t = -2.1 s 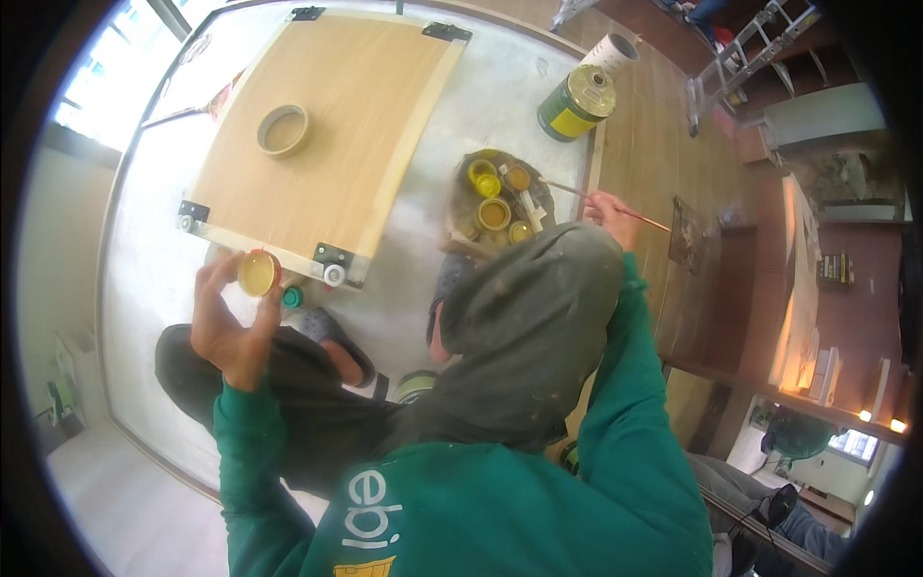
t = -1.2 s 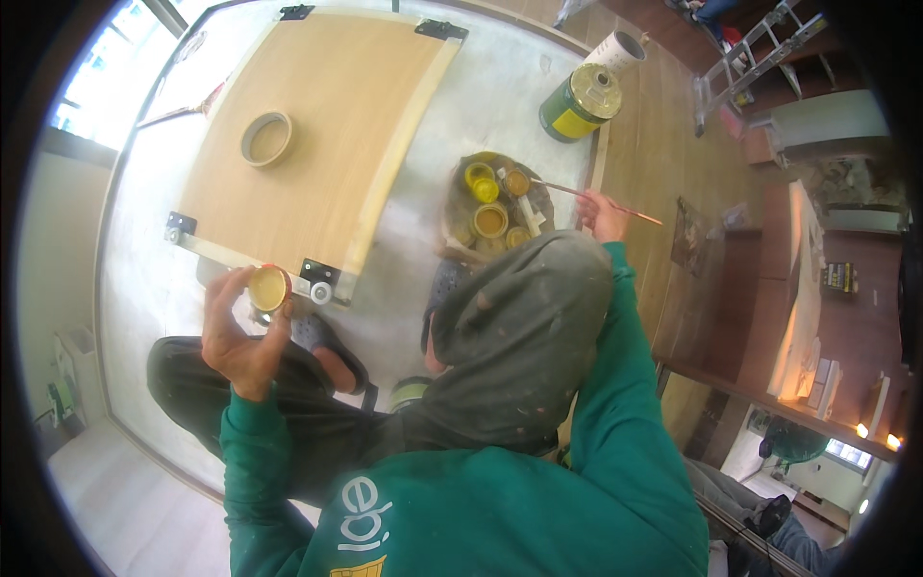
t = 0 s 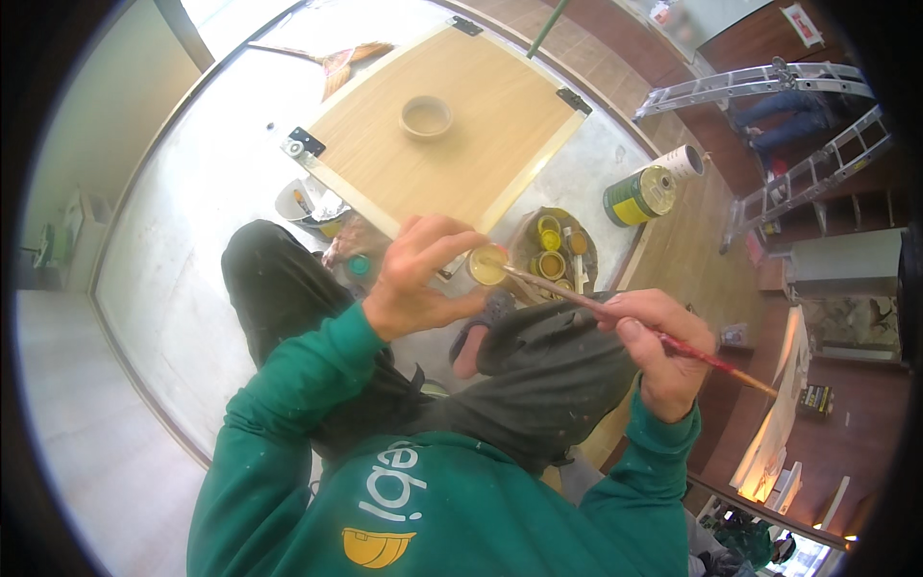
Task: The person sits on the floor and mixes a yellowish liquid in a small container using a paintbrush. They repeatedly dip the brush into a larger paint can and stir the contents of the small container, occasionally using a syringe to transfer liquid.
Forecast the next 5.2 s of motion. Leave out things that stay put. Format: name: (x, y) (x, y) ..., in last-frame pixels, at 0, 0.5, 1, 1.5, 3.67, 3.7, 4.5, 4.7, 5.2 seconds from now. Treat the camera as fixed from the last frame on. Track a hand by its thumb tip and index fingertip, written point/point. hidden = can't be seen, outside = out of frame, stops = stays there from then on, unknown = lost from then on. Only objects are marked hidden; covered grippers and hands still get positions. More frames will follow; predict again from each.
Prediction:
long red-handled paintbrush: (635, 325) (633, 335) (633, 352) (624, 361) (610, 366) (617, 361) (621, 352) (607, 367) (603, 368)
right hand: (622, 328)/(611, 311) (618, 338)/(609, 318) (615, 352)/(608, 334) (609, 358)/(599, 341) (593, 353)/(591, 334) (595, 353)/(592, 334) (600, 346)/(595, 327) (584, 355)/(577, 336) (578, 352)/(572, 334)

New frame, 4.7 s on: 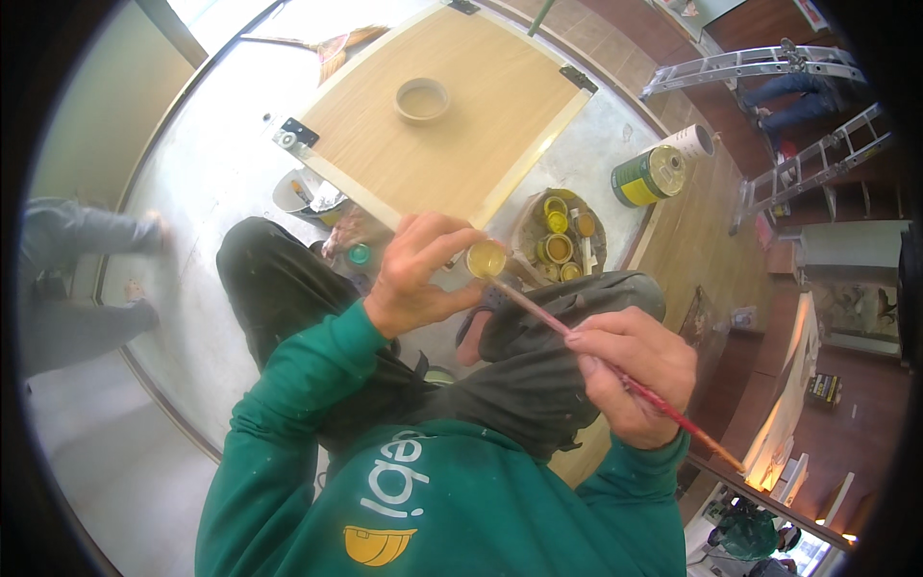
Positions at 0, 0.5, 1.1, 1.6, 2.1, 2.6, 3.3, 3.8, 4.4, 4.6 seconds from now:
right hand: (589, 354)/(581, 336) (583, 351)/(577, 333) (585, 350)/(580, 329) (569, 355)/(565, 336) (578, 356)/(573, 336) (614, 359)/(608, 339) (629, 377)/(628, 359) (613, 382)/(610, 368) (604, 389)/(599, 376) (613, 388)/(612, 377)

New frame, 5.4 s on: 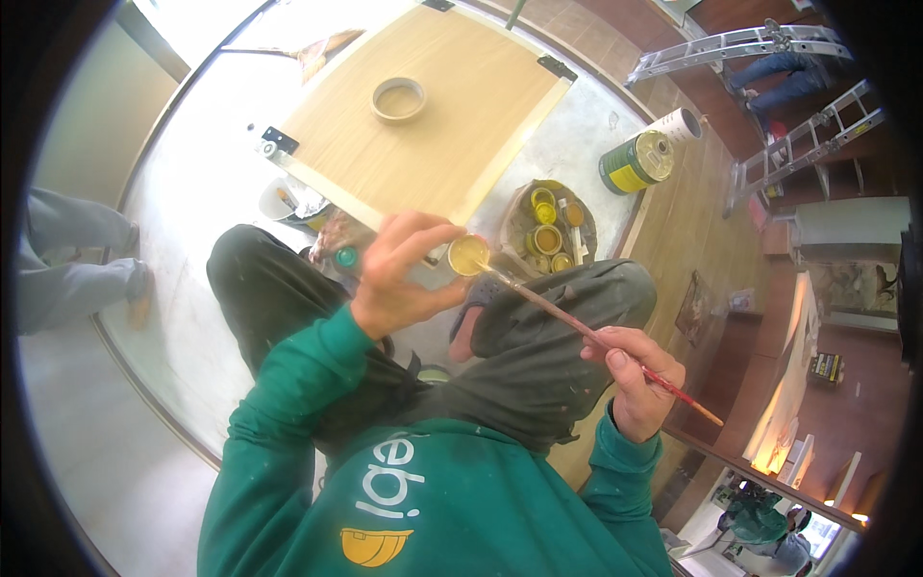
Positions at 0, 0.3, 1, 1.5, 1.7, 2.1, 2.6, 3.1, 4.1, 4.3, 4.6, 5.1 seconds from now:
small round red mixing cup: (469, 255) (472, 254) (461, 248) (437, 239) (445, 235) (450, 234) (450, 233) (449, 231) (463, 231) (478, 229) (491, 238) (477, 257)
long red-handled paintbrush: (600, 342) (605, 340) (671, 243) (574, 196) (568, 199) (565, 199) (565, 199) (577, 198) (622, 220) (649, 220) (650, 258) (641, 305)
left hand: (460, 270)/(461, 229) (461, 269)/(463, 226) (448, 262)/(454, 221) (427, 256)/(435, 210) (434, 253)/(445, 204) (437, 253)/(451, 200) (441, 251)/(451, 202) (441, 252)/(448, 200) (451, 248)/(457, 203) (463, 245)/(468, 201) (478, 256)/(483, 211) (465, 278)/(469, 233)
right hand: (617, 360)/(608, 335) (629, 356)/(618, 334) (666, 231)/(658, 224) (566, 191)/(565, 193) (561, 194)/(562, 197) (558, 195)/(559, 198) (557, 195)/(556, 200) (566, 194)/(566, 197) (639, 220)/(632, 222) (683, 217)/(671, 219) (709, 251)/(687, 249) (637, 304)/(633, 290)

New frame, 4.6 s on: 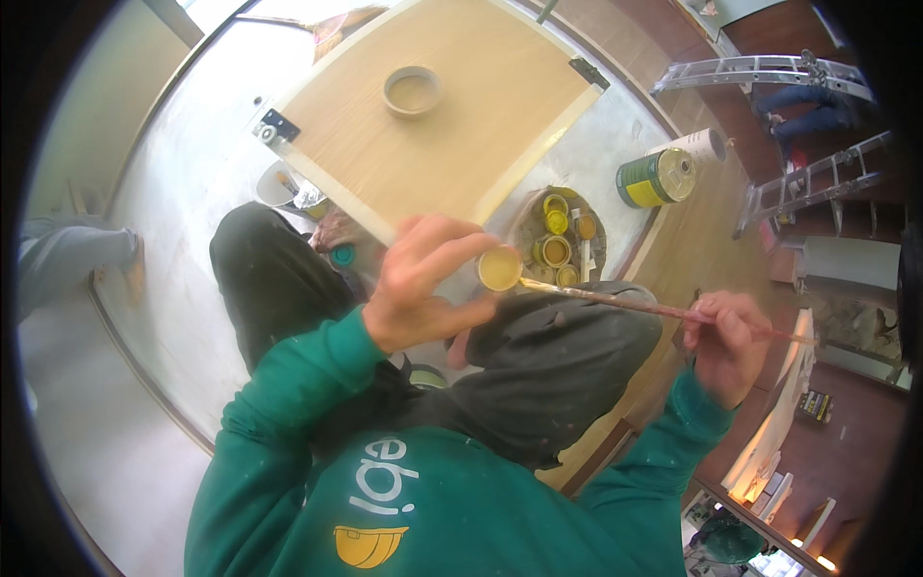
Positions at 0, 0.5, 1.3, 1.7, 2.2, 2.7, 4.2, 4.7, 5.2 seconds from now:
small round red mixing cup: (499, 267) (482, 290) (480, 291) (480, 290) (479, 291) (478, 293) (474, 289) (469, 281) (469, 280)
long red-handled paintbrush: (666, 310) (651, 382) (641, 395) (621, 422) (618, 424) (616, 423) (619, 402) (616, 408) (605, 404)
left hand: (482, 282)/(493, 239) (466, 307)/(476, 266) (463, 306)/(473, 268) (462, 305)/(475, 267) (463, 304)/(474, 268) (463, 306)/(474, 270) (458, 304)/(463, 263) (455, 299)/(458, 254) (455, 299)/(457, 254)
right hand: (729, 315)/(706, 306) (648, 380)/(647, 364) (628, 395)/(629, 382) (605, 407)/(610, 393) (599, 407)/(603, 394) (599, 413)/(611, 400) (644, 427)/(643, 400) (635, 431)/(631, 410) (616, 434)/(619, 414)

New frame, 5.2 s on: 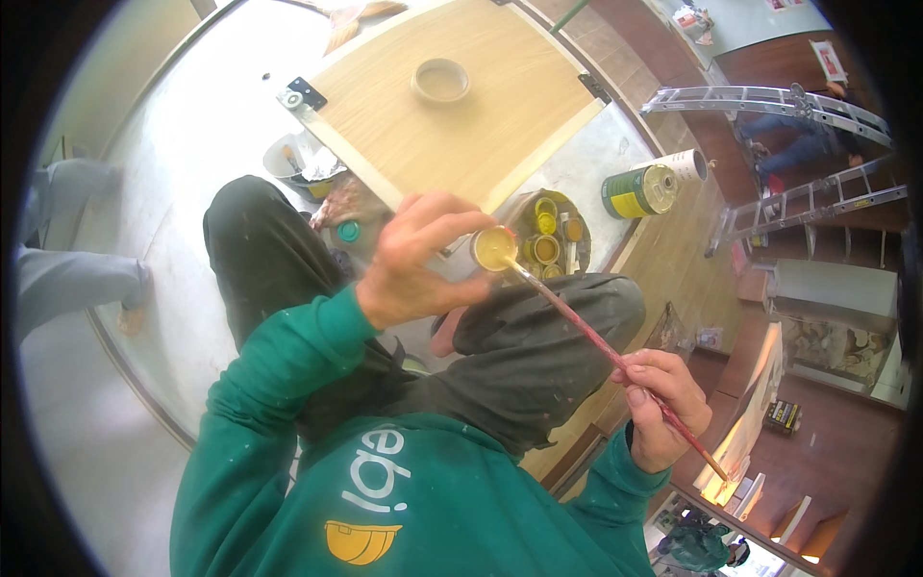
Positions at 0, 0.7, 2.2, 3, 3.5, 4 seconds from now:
small round red mixing cup: (495, 248) (475, 255) (465, 236) (459, 230) stops
long red-handled paintbrush: (617, 362) (624, 388) (632, 379) (621, 365) (621, 374) (611, 368)
left hand: (476, 267)/(489, 222) (463, 267)/(473, 228) (456, 255)/(461, 212) (453, 253)/(455, 206) stops
right hand: (626, 391)/(632, 368) (602, 389)/(607, 369) (618, 375)/(615, 353) (611, 367)/(606, 349) (604, 376)/(607, 360) (592, 369)/(593, 350)

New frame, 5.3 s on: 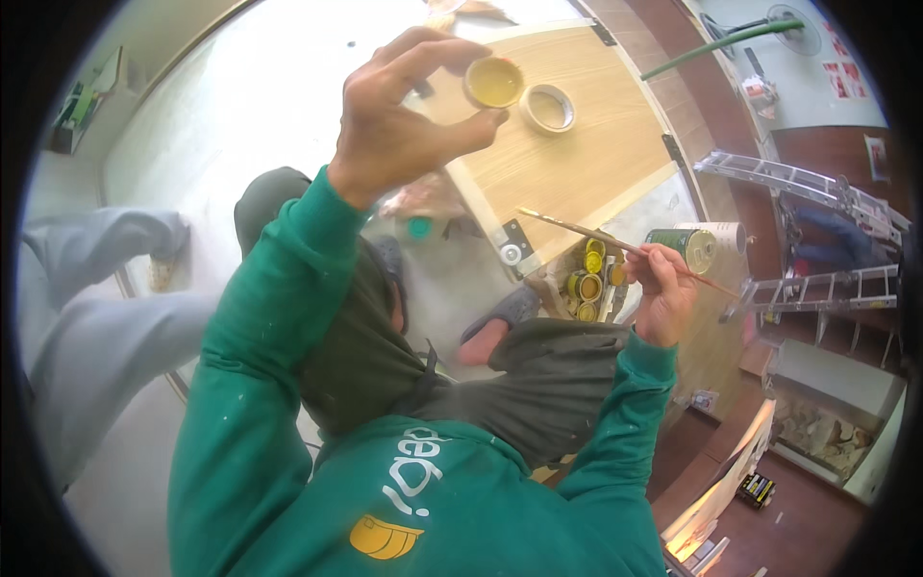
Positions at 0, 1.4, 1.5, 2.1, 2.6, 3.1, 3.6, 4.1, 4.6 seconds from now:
small round red mixing cup: (493, 82) (488, 73) (488, 74) (485, 74) (479, 73) (484, 74) (495, 78) (490, 78) (456, 80)
long red-handled paintbrush: (629, 248) (580, 186) (579, 187) (572, 166) (575, 192) (591, 209) (588, 196) (587, 207) (643, 248)
left hand: (484, 107)/(486, 52) (489, 95)/(482, 41) (489, 95)/(482, 41) (489, 96)/(482, 40) (485, 95)/(475, 39) (487, 94)/(479, 43) (495, 99)/(491, 48) (492, 100)/(489, 47) (454, 102)/(453, 53)
right hand: (659, 255)/(646, 247) (590, 178)/(581, 179) (589, 178)/(580, 179) (573, 155)/(568, 156) (590, 178)/(584, 180) (599, 198)/(592, 200) (595, 185)/(589, 188) (594, 196)/(589, 196) (674, 258)/(660, 248)

